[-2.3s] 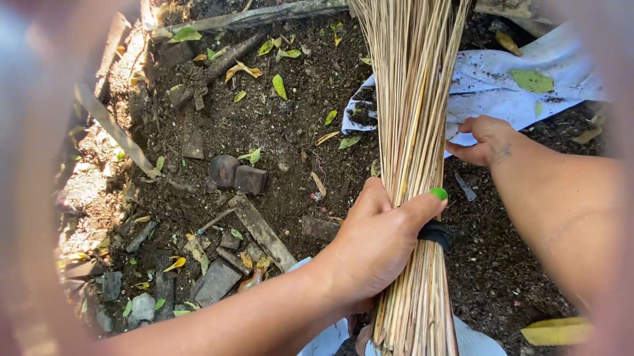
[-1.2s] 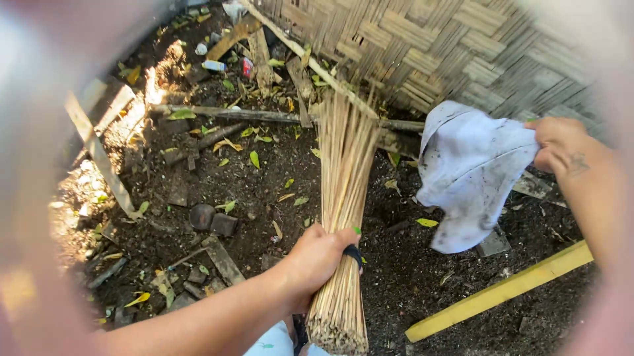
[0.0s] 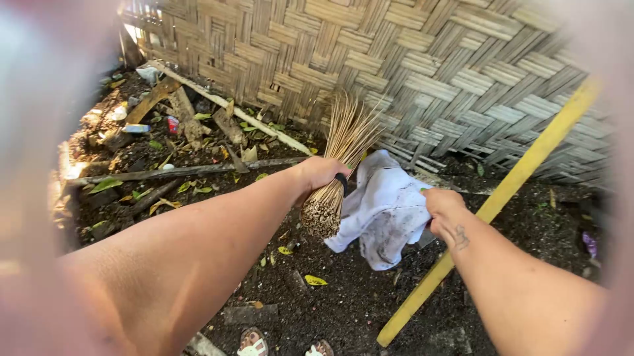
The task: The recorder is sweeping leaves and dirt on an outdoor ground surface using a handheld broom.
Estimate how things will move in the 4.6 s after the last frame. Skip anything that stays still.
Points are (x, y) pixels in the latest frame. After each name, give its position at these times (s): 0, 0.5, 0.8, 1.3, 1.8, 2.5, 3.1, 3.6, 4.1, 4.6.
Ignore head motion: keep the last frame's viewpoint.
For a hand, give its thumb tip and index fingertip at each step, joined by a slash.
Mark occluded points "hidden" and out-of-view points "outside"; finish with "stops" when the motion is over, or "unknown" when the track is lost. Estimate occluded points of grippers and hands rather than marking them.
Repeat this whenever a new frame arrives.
straw stick broom with black band: (340, 158) (349, 182) (317, 211) (284, 186) (235, 210) (288, 184) (408, 233) (370, 180) (403, 161) (402, 150)
dirty white cloth: (384, 210) (470, 281) (476, 258) (428, 170) (413, 66) hidden hidden hidden hidden hidden
left hand: (349, 171)/(347, 183) (362, 200)/(366, 212) (323, 228)/(322, 242) (293, 194)/(296, 210) (245, 216)/(254, 226) (297, 193)/(314, 213) (411, 226)/(417, 263) (369, 194)/(370, 195) (413, 181)/(393, 177) (386, 134)/(380, 139)
right hand: (419, 191)/(415, 193) (569, 156)/(559, 156) (565, 158)/(545, 162) (549, 90)/(527, 97) outside (307, 179)/(307, 192) (400, 272)/(379, 270) (371, 280)/(355, 267) (430, 153)/(401, 176) (433, 155)/(405, 168)

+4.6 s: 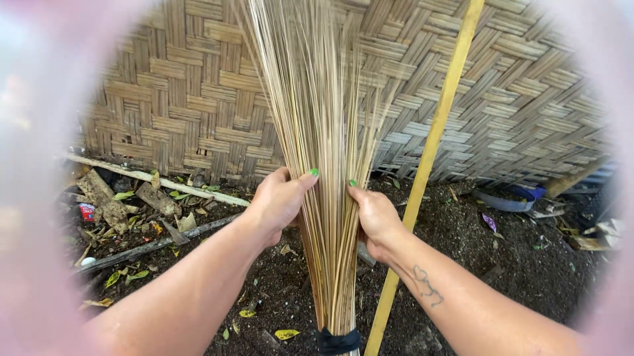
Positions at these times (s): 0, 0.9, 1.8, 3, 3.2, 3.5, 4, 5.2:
straw stick broom with black band: (327, 183) (289, 181) (279, 185) (307, 166) (304, 164) (279, 182) (270, 218) (206, 352)
left hand: (312, 174)/(308, 178) (263, 165)/(270, 172) (260, 177)/(265, 178) (289, 144)/(294, 160) (275, 152)/(288, 164) (250, 137)/(268, 150) (286, 229)/(299, 255) (265, 350)/(281, 352)
right hand: (349, 182)/(333, 196) (305, 170)/(295, 195) (291, 175)/(282, 191) (330, 160)/(317, 179) (335, 172)/(323, 193) (305, 230)/(275, 250) (269, 279)/(263, 300) outside

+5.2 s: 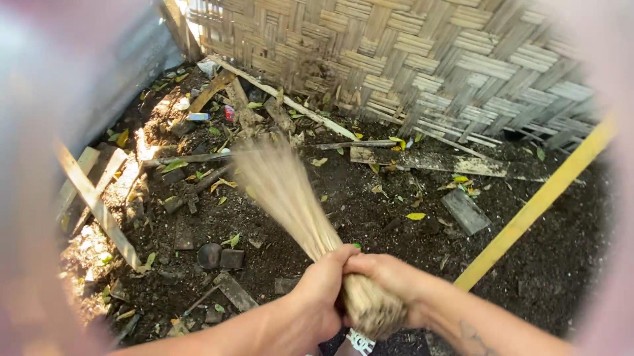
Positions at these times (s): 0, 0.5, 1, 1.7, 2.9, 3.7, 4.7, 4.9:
straw stick broom with black band: (309, 227) (347, 174) (333, 207) (355, 198) (325, 179) (264, 262) outside outside
left hand: (356, 245)/(368, 254) (381, 224)/(386, 223) (357, 217)/(359, 233) (399, 231)/(365, 231) (327, 209)/(333, 228) (258, 351)/(288, 338) outside outside
right hand: (343, 260)/(333, 259) (362, 233)/(353, 225) (345, 218)/(324, 226) (397, 239)/(375, 260) (340, 190)/(332, 204) (298, 317)/(288, 288) outside outside

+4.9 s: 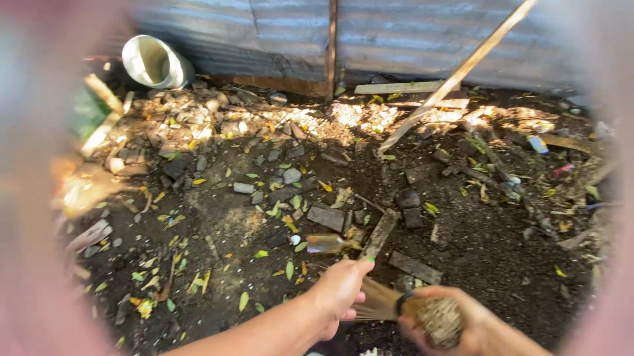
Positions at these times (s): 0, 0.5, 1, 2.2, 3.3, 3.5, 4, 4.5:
straw stick broom with black band: (386, 305) (387, 229) (201, 289) (244, 198) (227, 149) (264, 150) (166, 170) (137, 177)
left hand: (369, 264)/(368, 271) (276, 283)/(284, 288) (185, 298)/(194, 302) (233, 213)/(243, 223) (240, 186)/(247, 199) (211, 191)/(220, 203) (160, 188)/(173, 200) (156, 198)/(170, 210)
right hand: (419, 291)/(405, 309) (366, 275)/(377, 262) (230, 312)/(229, 328) (245, 205)/(243, 218) (244, 158)/(246, 166) (246, 168)/(249, 176) (185, 174)/(186, 185) (168, 169)/(168, 181)

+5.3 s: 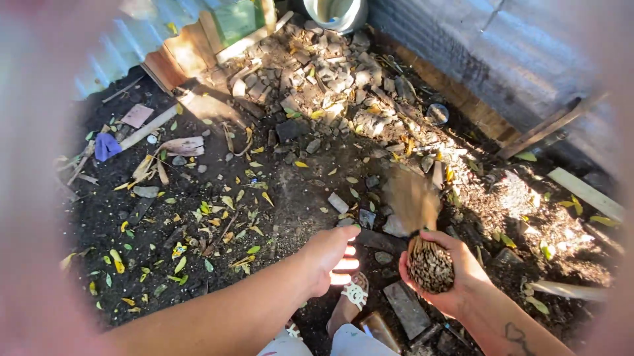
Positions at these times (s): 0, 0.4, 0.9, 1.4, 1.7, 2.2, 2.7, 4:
straw stick broom with black band: (420, 222) (397, 180) (388, 173) (402, 138) (291, 123) (456, 148) (513, 131) (503, 12)
left hand: (356, 230)/(356, 239) (394, 186)/(392, 195) (378, 166)/(381, 175) (327, 156)/(330, 170) (293, 135)/(297, 150) (357, 110)/(356, 126) (446, 59)/(441, 79) outside/(399, 1)
right hand: (422, 232)/(414, 241) (429, 192)/(420, 206) (400, 176)/(391, 187) (384, 134)/(385, 144) (328, 129)/(321, 146) (492, 122)/(468, 135) (615, 88)/(603, 98) (509, 0)/(494, 14)

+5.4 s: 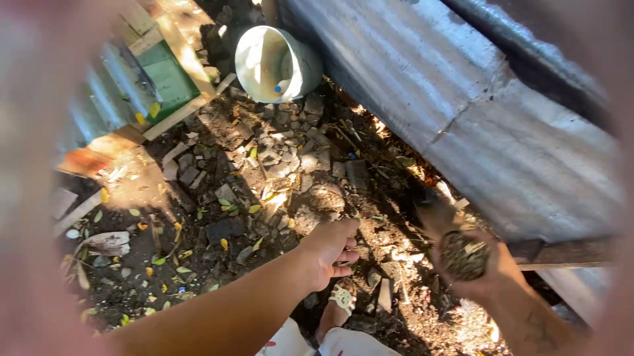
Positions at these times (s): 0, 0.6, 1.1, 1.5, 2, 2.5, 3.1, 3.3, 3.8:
straw stick broom with black band: (448, 229) (448, 241) (469, 256) (372, 232) (192, 212) (165, 197) (229, 161) (321, 149) (260, 137)
left hand: (357, 223)/(356, 230) (348, 216)/(347, 221) (330, 215)/(332, 217) (289, 224)/(302, 225) (128, 220)/(149, 224) (149, 191)/(185, 206) (192, 188)/(210, 199) (199, 163)/(219, 173) (228, 140)/(242, 154)
right hand: (468, 233)/(453, 237) (477, 250)/(461, 254) (548, 257)/(529, 272) (360, 215)/(360, 219) (201, 195)/(205, 203) (184, 186)/(180, 200) (235, 158)/(243, 164) (353, 116)/(342, 129) (281, 113)/(275, 130)

